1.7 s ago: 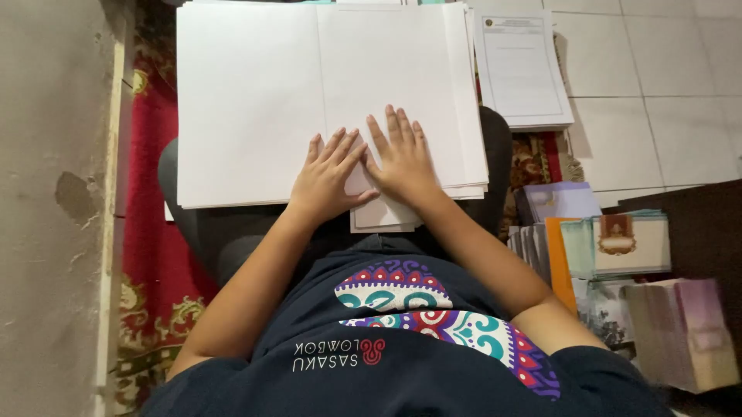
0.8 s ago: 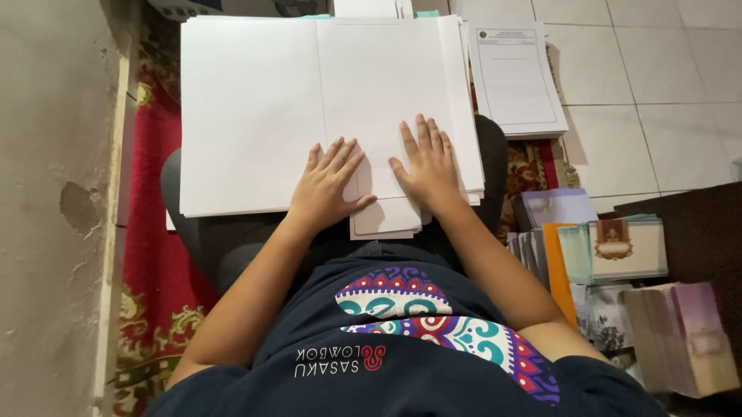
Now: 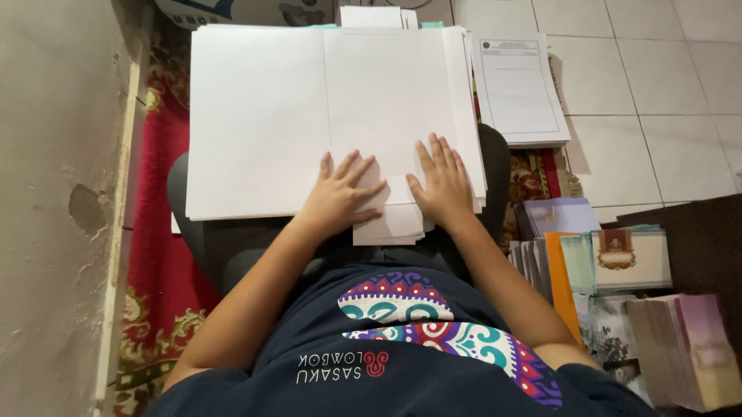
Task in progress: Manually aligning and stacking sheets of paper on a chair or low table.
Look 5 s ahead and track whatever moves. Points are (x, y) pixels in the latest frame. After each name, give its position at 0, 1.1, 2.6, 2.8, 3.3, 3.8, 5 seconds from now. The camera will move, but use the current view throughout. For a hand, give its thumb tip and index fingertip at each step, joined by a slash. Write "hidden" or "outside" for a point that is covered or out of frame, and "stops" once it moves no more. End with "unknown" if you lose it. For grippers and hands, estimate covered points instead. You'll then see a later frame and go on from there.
white paper folder sheet: (332, 122) (330, 122) (290, 108) stops
left hand: (381, 216)/(384, 186) (393, 189)/(384, 181) (375, 212)/(402, 188) (374, 213)/(403, 189) (379, 210)/(401, 190) (377, 210)/(404, 186) (395, 219)/(409, 185)
right hand: (407, 177)/(417, 144) (477, 168)/(469, 164) (407, 177)/(406, 146) (403, 172)/(414, 138) (406, 125)/(419, 94) (401, 158)/(415, 125) (402, 106)/(419, 76)

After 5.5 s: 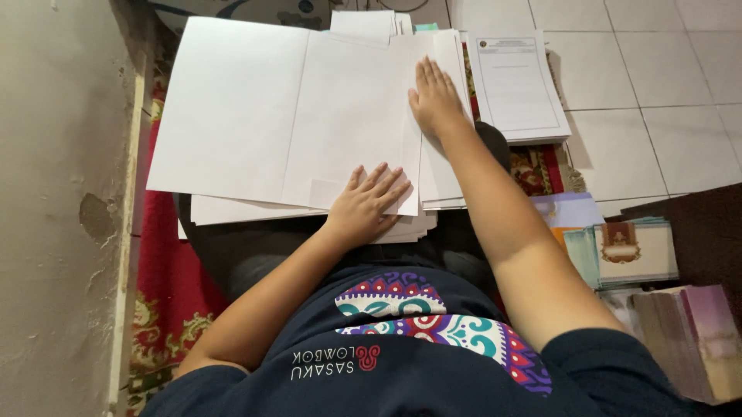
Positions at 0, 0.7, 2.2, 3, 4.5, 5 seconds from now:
white paper folder sheet: (293, 115) (291, 116) (322, 119) (391, 148) (358, 142) (362, 140)
left hand: (398, 217)/(409, 182) (398, 220)/(405, 178) (368, 203)/(408, 191) (287, 165)/(280, 164) (318, 134)/(299, 105) (371, 111)/(361, 82)
right hand: (411, 89)/(420, 61) (414, 91)/(416, 64) (484, 120)/(469, 104) (525, 103)/(524, 94) (410, 106)/(431, 76) (391, 107)/(404, 76)

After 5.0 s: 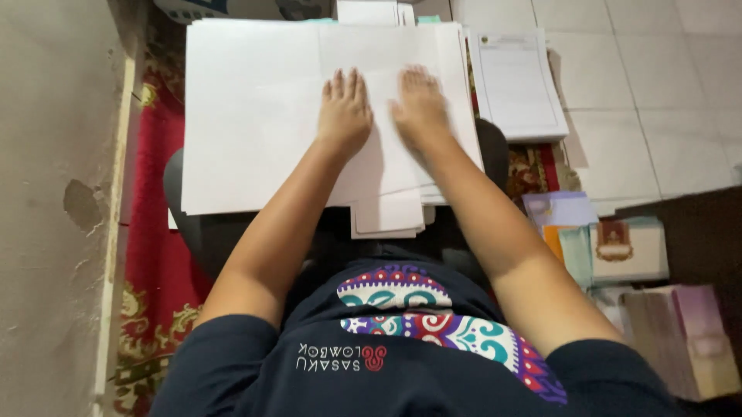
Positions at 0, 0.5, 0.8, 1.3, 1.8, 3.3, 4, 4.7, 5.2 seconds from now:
left hand: (369, 105)/(360, 75) (308, 119)/(283, 93) (298, 114)/(278, 86) (321, 128)/(313, 97) (294, 166)/(290, 135) (295, 157)/(277, 130) (288, 113)/(272, 85) (304, 150)/(289, 121) (304, 138)/(274, 112)
right hand: (390, 101)/(404, 70) (417, 108)/(432, 83) (420, 93)/(434, 67) (364, 101)/(374, 72) (423, 110)/(444, 87) (423, 121)/(436, 93) (409, 89)/(424, 62) (414, 107)/(429, 81) (414, 112)/(436, 86)

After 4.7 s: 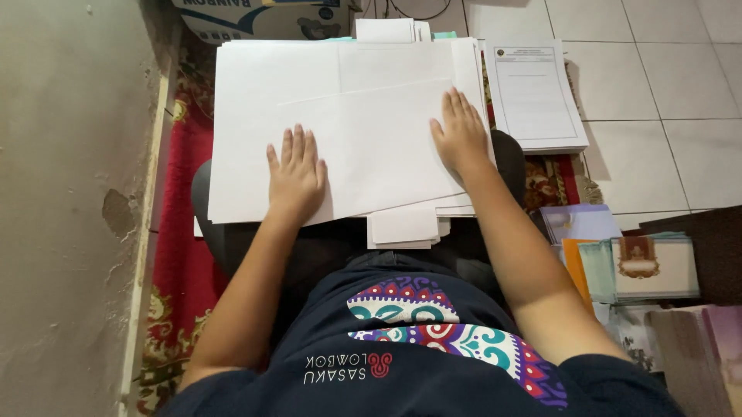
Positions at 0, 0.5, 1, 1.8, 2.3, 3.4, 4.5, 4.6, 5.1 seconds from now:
white paper folder sheet: (374, 147) (373, 149) (374, 152) (375, 149) (375, 149) (373, 152) (486, 55) (493, 53) (608, 66)
left hand: (323, 163)/(310, 135) (323, 152)/(296, 127) (323, 127)/(312, 103) (329, 118)/(322, 93) (322, 203)/(307, 173) (309, 133)/(302, 106) (445, 62)/(447, 38) (464, 50)/(461, 25) (459, 58)/(466, 56)
right hand: (429, 122)/(445, 97) (430, 126)/(452, 101) (393, 107)/(415, 82) (399, 103)/(413, 75) (444, 160)/(462, 134) (445, 189)/(470, 166) (521, 124)/(513, 111) (525, 130)/(525, 119) (595, 126)/(606, 125)

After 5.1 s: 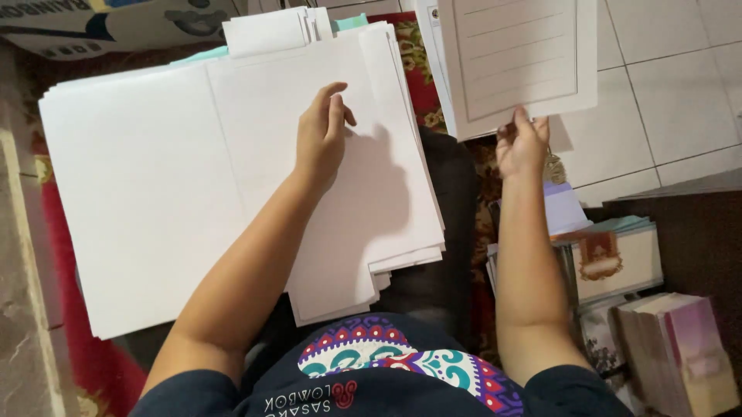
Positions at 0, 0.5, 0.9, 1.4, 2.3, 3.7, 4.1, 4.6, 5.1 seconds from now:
white paper folder sheet: (517, 46) (469, 65) (459, 71) (454, 76) stops
white paper folder sheet: (238, 180) (238, 180) (238, 180) (238, 180) (238, 180) (220, 205) (221, 205) (227, 201) (230, 200)
left hand: (335, 100)/(346, 88) (325, 103)/(340, 92) (317, 110)/(331, 99) (318, 111)/(333, 103) (295, 113)/(314, 105) (286, 342)/(275, 273) (284, 334)/(274, 268) (296, 323)/(260, 265) (262, 299)/(265, 273)
right hand: (518, 109)/(530, 106) (491, 120)/(498, 117) (490, 121)/(493, 124) (458, 193)/(456, 192) (457, 221)/(456, 226) (345, 338)/(318, 291) (335, 338)/(327, 303) (278, 285)/(272, 246) (273, 280)/(258, 240)

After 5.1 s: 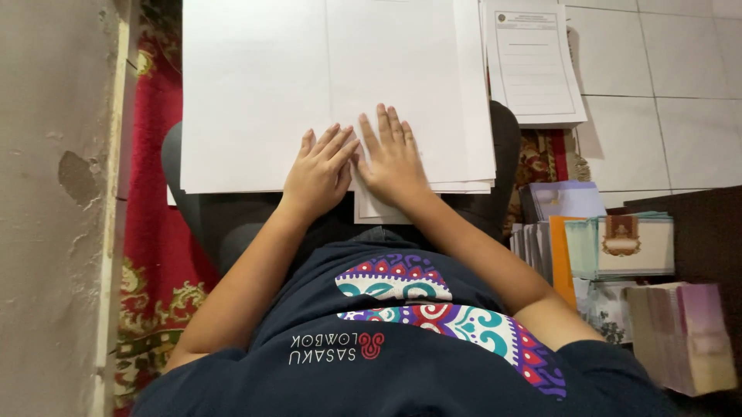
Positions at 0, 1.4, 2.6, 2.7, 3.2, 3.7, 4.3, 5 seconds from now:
white paper folder sheet: (334, 90) (337, 93) (282, 74) stops
left hand: (348, 165)/(360, 141) (385, 192)/(385, 161) (367, 177)/(382, 154) (364, 180)/(379, 156) (365, 187)/(388, 162) (373, 195)/(386, 164) (373, 196)/(386, 163) (379, 202)/(386, 154)
right hand: (357, 158)/(360, 117) (411, 162)/(429, 122) (399, 168)/(392, 150) (390, 168)/(393, 134) (388, 159)/(401, 123) (387, 145)/(410, 109) (395, 106)/(418, 72) (397, 96)/(421, 63)

